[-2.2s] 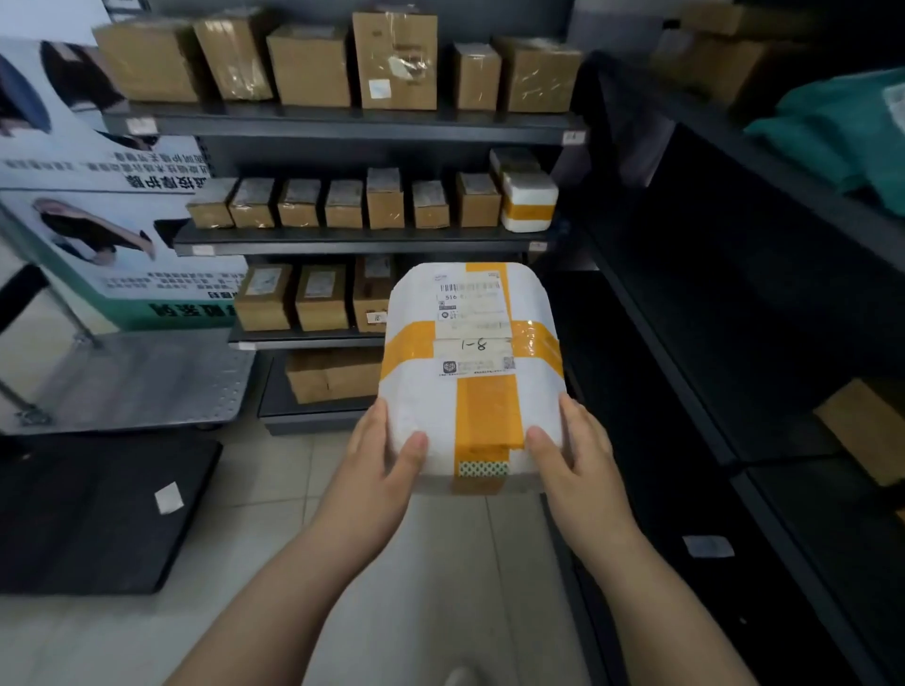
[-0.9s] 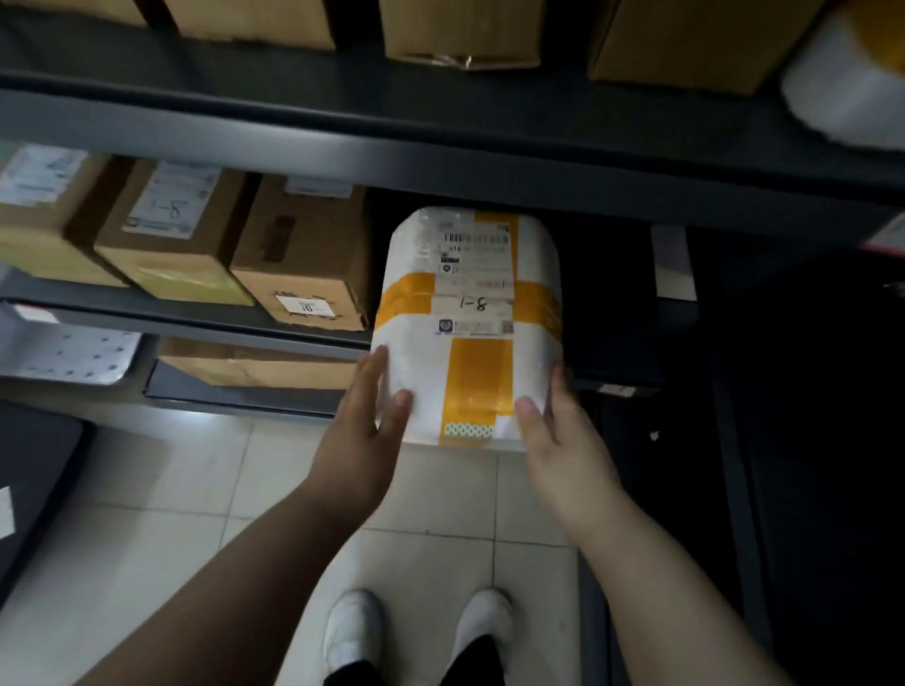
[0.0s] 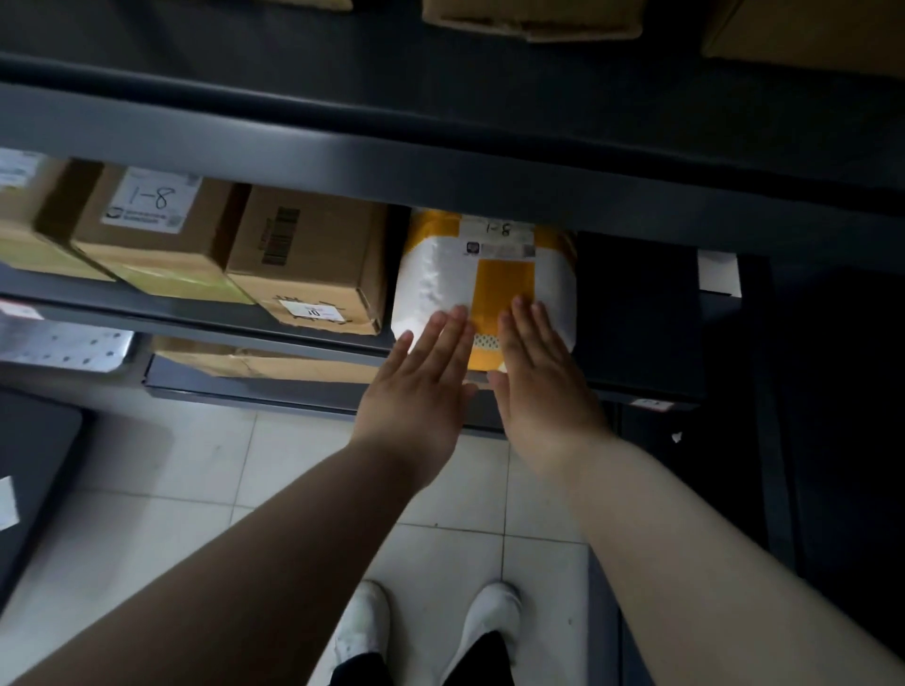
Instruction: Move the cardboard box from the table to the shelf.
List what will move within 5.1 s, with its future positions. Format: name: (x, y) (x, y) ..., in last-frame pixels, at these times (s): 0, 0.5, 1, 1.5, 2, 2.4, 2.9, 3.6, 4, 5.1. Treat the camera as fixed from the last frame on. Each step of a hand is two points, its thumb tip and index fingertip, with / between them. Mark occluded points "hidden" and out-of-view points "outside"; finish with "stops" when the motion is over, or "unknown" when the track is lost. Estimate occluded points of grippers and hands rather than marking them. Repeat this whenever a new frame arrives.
left hand: (474, 374)/(469, 309) (478, 320)/(468, 257) (450, 462)/(479, 296) unknown
right hand: (489, 355)/(506, 290) (490, 314)/(513, 247) (549, 528)/(603, 407) unknown

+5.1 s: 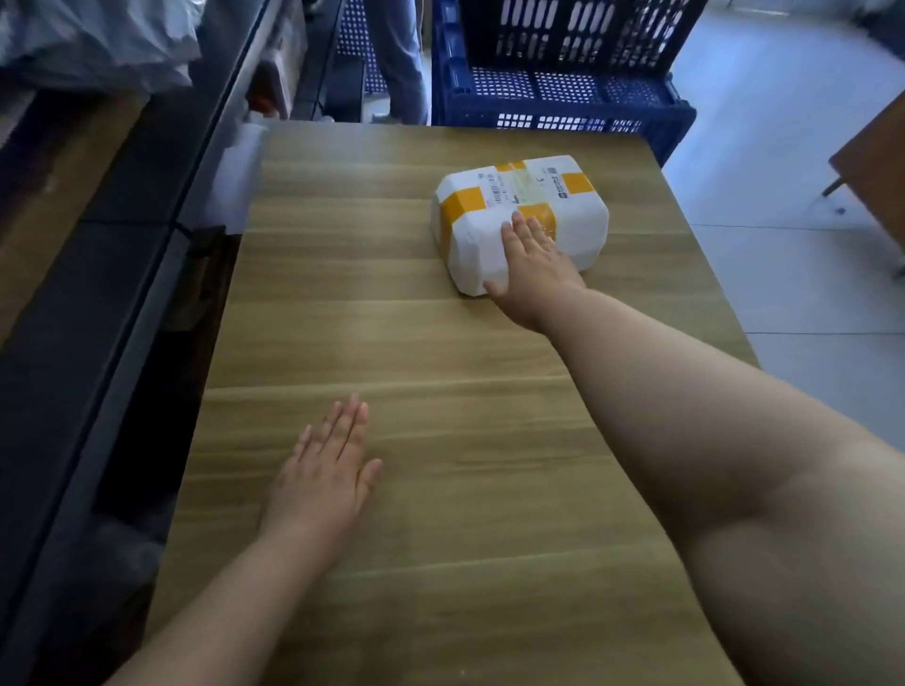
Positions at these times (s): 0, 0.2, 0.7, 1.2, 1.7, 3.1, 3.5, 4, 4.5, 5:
white foam parcel with orange tape: (520, 221) (524, 221) (497, 254) (548, 366) (513, 465) hidden hidden hidden hidden hidden
left hand: (379, 442)/(356, 391) (340, 429)/(312, 377) (380, 453)/(339, 398) (484, 436)/(454, 377) (476, 472)/(449, 421) unknown
right hand: (491, 273)/(512, 213) (470, 243)/(491, 193) (474, 306)/(465, 256) (494, 424)/(496, 380) (549, 446)/(549, 421) unknown

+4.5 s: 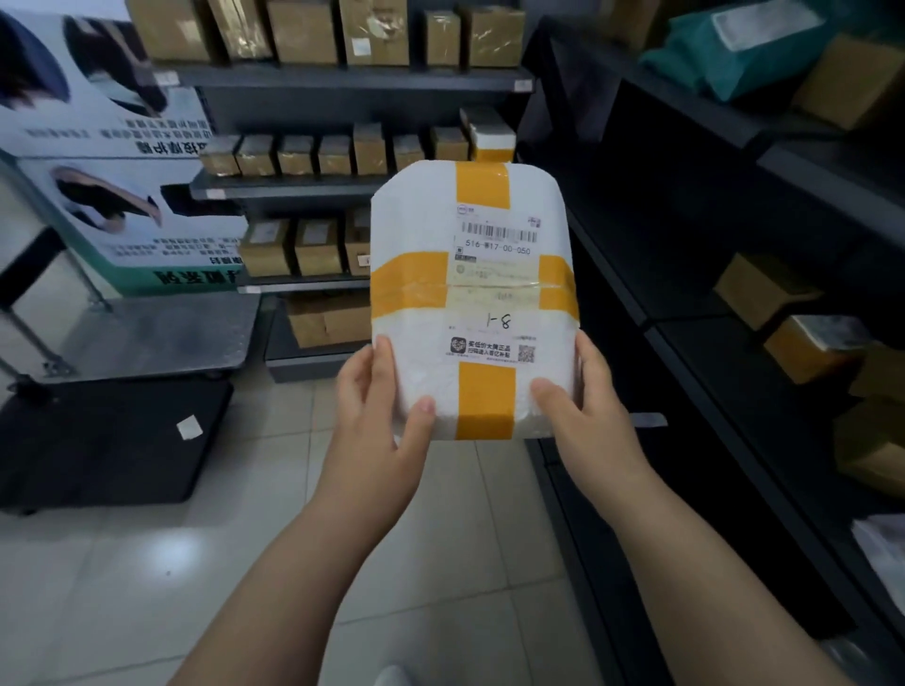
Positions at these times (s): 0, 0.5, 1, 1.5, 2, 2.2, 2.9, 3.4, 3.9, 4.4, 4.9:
white foam parcel with orange tape: (474, 300) (487, 195) (499, 192) (474, 201) (476, 218) (476, 223) (476, 210) (475, 215) (474, 206) stops
left hand: (424, 390)/(380, 329) (448, 276)/(420, 241) (478, 253)/(455, 238) (463, 244)/(448, 235) (471, 251)/(458, 245) (472, 254)/(457, 248) (475, 264)/(474, 257) (468, 249)/(471, 228) (458, 248)/(451, 240) (431, 206)/(421, 196) (297, 95)/(276, 77)
right hand: (534, 375)/(574, 318) (516, 264)/(547, 237) (523, 251)/(538, 234) (497, 247)/(513, 238) (498, 251)/(507, 244) (496, 252)/(504, 246) (483, 241)/(487, 242) (479, 239)/(481, 229) (485, 238)/(488, 228) (457, 203)/(460, 202) (363, 84)/(368, 61)

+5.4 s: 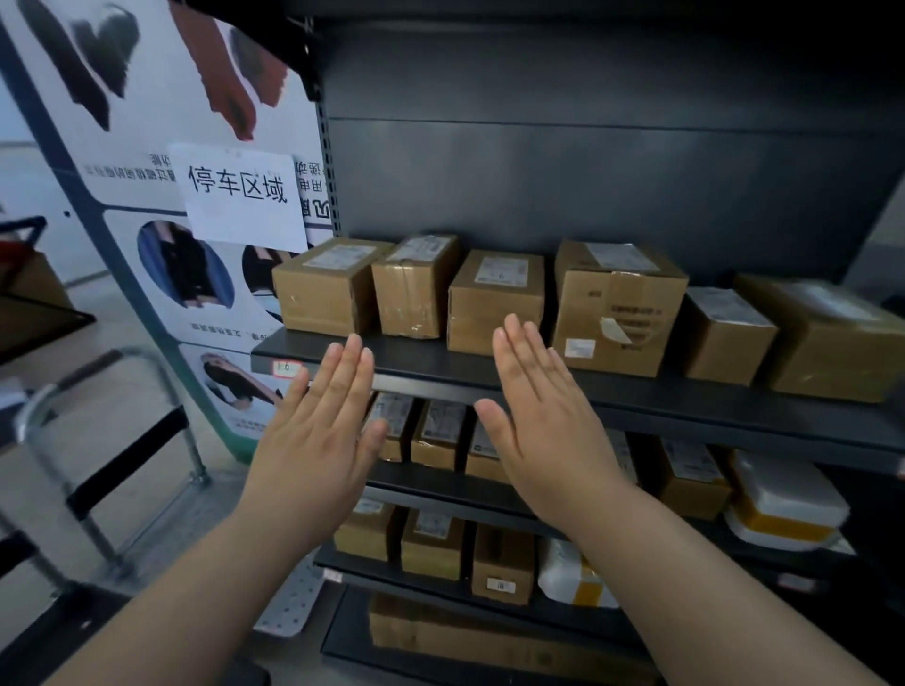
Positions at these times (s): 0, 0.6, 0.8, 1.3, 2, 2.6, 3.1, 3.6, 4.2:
left hand: (380, 411)/(359, 347) (384, 311)/(365, 269) (360, 293)/(343, 265) (348, 265)/(352, 246) (348, 262)/(350, 242) (396, 251)/(402, 216) (410, 273)/(426, 228) (462, 253)/(470, 212) (508, 281)/(521, 246)
right hand: (485, 395)/(503, 320) (432, 269)/(443, 218) (405, 262)/(415, 216) (375, 247)/(398, 207) (376, 264)/(396, 232) (457, 267)/(480, 237) (457, 263)/(480, 252) (510, 224)/(541, 198) (561, 250)/(586, 236)

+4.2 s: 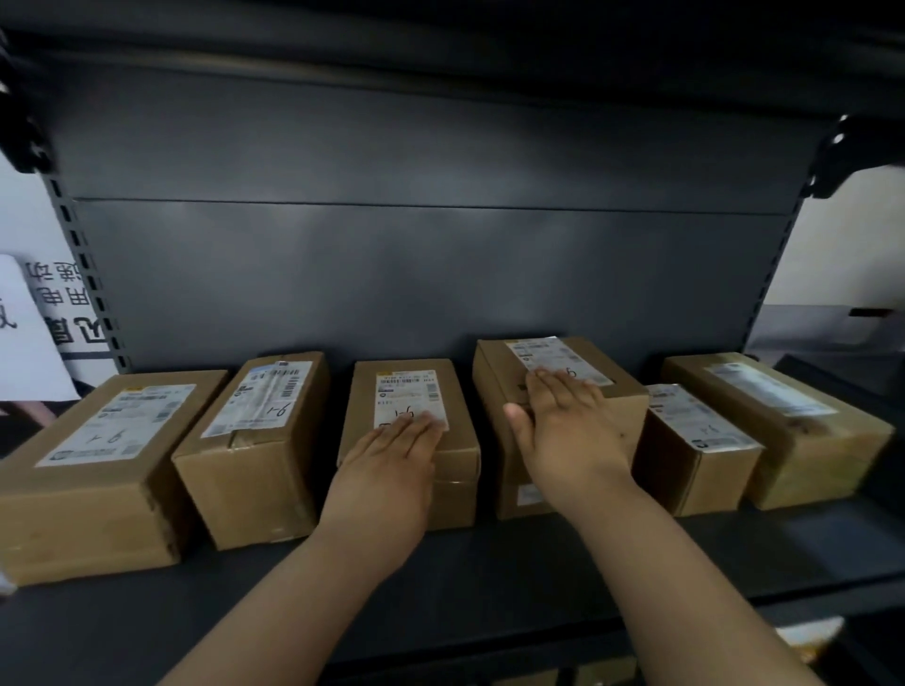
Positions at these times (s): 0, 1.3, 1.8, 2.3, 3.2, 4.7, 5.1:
left hand: (436, 450)/(444, 390) (629, 418)/(606, 357) (677, 414)/(630, 357) (758, 454)/(722, 398) (776, 456)/(730, 390) outside/(169, 682) outside/(190, 664)
right hand: (506, 394)/(527, 359) (652, 424)/(656, 394) (689, 403)/(697, 363) (780, 421)/(770, 390) (757, 432)/(734, 381) outside/(245, 660) outside/(244, 662)

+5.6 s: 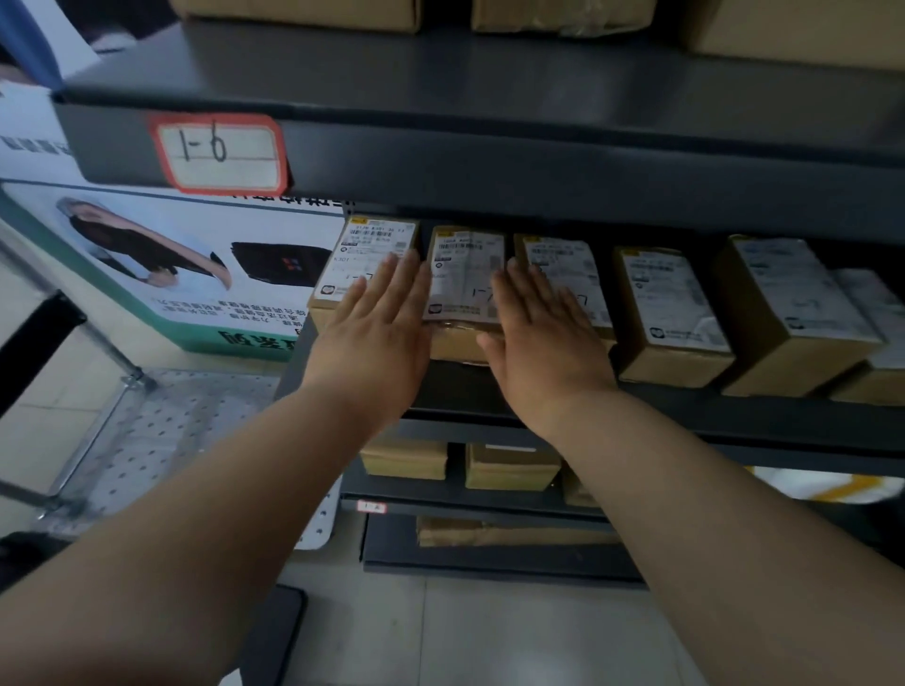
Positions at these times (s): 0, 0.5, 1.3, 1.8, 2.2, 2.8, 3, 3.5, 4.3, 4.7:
left hand: (433, 314)/(422, 245) (509, 332)/(499, 269) (620, 346)/(604, 297) (764, 326)/(755, 254) (822, 330)/(779, 265) (853, 336)/(812, 290) outside outside outside outside
right hand: (483, 324)/(498, 254) (539, 335)/(557, 279) (631, 338)/(655, 288) (771, 331)/(797, 272) (817, 310)/(834, 254) (866, 350)/(873, 295) outside outside outside outside

